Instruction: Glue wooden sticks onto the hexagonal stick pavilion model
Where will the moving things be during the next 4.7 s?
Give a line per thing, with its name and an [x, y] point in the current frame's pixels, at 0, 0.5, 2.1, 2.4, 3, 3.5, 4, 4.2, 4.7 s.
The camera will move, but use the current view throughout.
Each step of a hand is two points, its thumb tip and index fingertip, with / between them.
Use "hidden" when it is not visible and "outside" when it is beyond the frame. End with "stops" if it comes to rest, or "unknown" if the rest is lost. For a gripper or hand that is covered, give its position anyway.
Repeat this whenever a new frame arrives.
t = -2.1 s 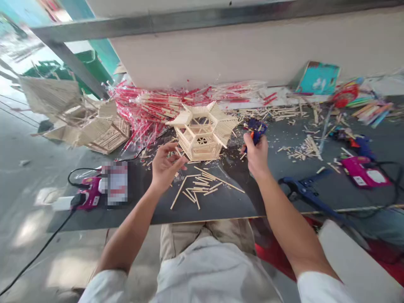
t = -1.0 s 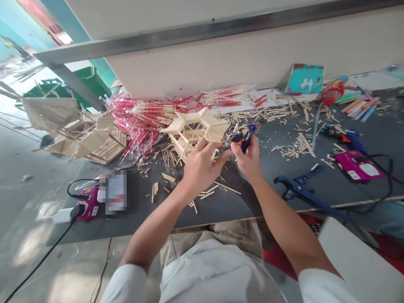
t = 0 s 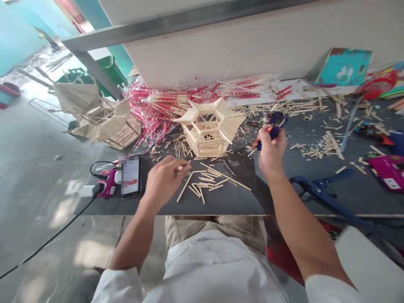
blue hot glue gun with orange trigger: [270, 132] [273, 128] [271, 130] [266, 131] [273, 118] [237, 116] [234, 118] [234, 118] [232, 121]
left hand: [189, 166]/[189, 166] [159, 156]/[153, 156] unknown
right hand: [261, 128]/[266, 131] [264, 127]/[269, 131] [260, 128]/[267, 131] [256, 130]/[263, 132] [253, 127]/[265, 118] [235, 127]/[238, 119] [234, 129]/[236, 118] stops

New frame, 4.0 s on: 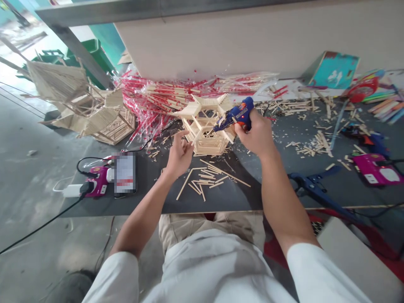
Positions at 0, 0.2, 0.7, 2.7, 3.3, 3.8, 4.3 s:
blue hot glue gun with orange trigger: [237, 114] [237, 114] [234, 117] [240, 112] [238, 114] [242, 113] [279, 127]
left hand: [190, 143]/[189, 135] [199, 147]/[194, 140] [200, 146]/[195, 142] unknown
right hand: [237, 125]/[238, 114] [237, 126]/[237, 114] [237, 127]/[236, 116] [238, 122]/[241, 116] [239, 122]/[240, 114] [237, 121]/[243, 114] [263, 133]/[271, 134]

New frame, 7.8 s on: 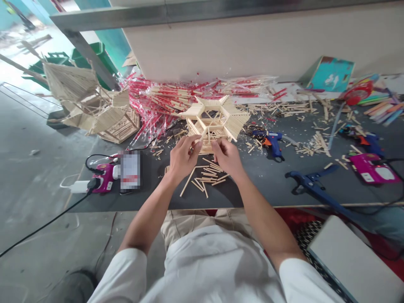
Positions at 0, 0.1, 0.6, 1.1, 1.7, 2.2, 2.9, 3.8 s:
left hand: [201, 145]/[201, 138] [204, 147]/[201, 137] [204, 144]/[198, 132] [206, 139]/[201, 135] [203, 148]/[200, 135] [184, 136]/[185, 133] [183, 140]/[188, 136] [194, 142]/[196, 141]
right hand: [212, 143]/[215, 152] [212, 145]/[216, 152] [214, 146]/[216, 147] [215, 146]/[216, 148] [214, 146]/[216, 149] [215, 146]/[215, 148] [209, 147]/[212, 144] [209, 146]/[210, 143]

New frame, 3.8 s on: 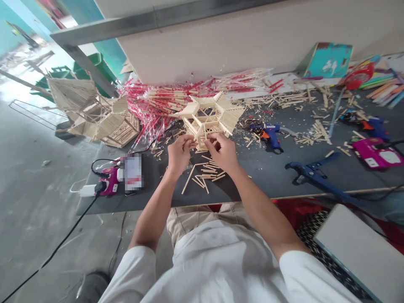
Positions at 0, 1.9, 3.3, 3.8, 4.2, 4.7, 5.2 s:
blue hot glue gun with orange trigger: [271, 134] [272, 114] [268, 112] [269, 111] stops
left hand: [191, 140]/[193, 139] [185, 141]/[186, 138] [185, 140]/[185, 138] [182, 134]/[183, 134] [182, 134]/[178, 132] [179, 133]/[177, 135] [176, 131]/[172, 137]
right hand: [204, 142]/[206, 140] [261, 122]/[270, 117] [254, 119]/[265, 121] [256, 118]/[266, 121] stops

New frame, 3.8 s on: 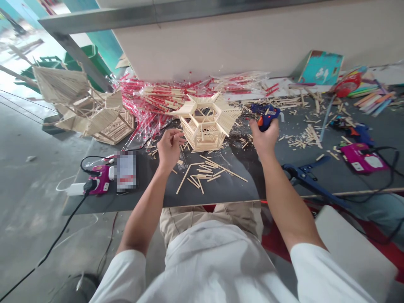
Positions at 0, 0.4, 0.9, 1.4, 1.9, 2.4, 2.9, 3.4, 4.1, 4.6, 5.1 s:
blue hot glue gun with orange trigger: [265, 114] [270, 115] [270, 115] [268, 115] [248, 116] [236, 115] [233, 117] [232, 117] [239, 112] [236, 113] [233, 114]
left hand: [179, 133]/[179, 132] [178, 133]/[174, 130] [175, 132]/[173, 133] [172, 130]/[168, 136] [182, 135]/[181, 139] [190, 142]/[188, 131] [205, 144]/[195, 131] stops
right hand: [252, 120]/[262, 123] [255, 119]/[263, 121] [255, 119]/[262, 120] [253, 119]/[262, 122] [239, 126]/[247, 124] [234, 125]/[239, 123] [232, 126]/[237, 123] [234, 128]/[236, 124] [233, 121]/[240, 121] [233, 122]/[237, 120] [231, 122]/[236, 121]

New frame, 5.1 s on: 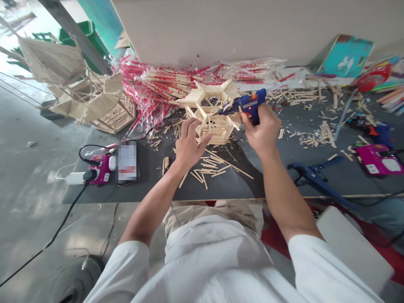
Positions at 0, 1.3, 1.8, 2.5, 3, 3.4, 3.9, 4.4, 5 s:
blue hot glue gun with orange trigger: [247, 104] [248, 105] [275, 98] [277, 119] [281, 122] stops
short wooden stick: hidden hidden hidden hidden hidden hidden [213, 149] [215, 145] [215, 132]
left hand: [212, 136]/[202, 122] [211, 136]/[201, 123] [209, 135]/[201, 124] [201, 135]/[196, 123] [202, 136]/[196, 125] [204, 135]/[197, 126] [211, 137]/[201, 120] stops
right hand: [243, 114]/[247, 113] [244, 114]/[247, 112] [255, 110]/[267, 105] [267, 127]/[276, 124] [249, 145]/[250, 140] [217, 160]/[215, 160] [215, 155]/[218, 158] [217, 148]/[219, 146] [215, 140]/[214, 139]

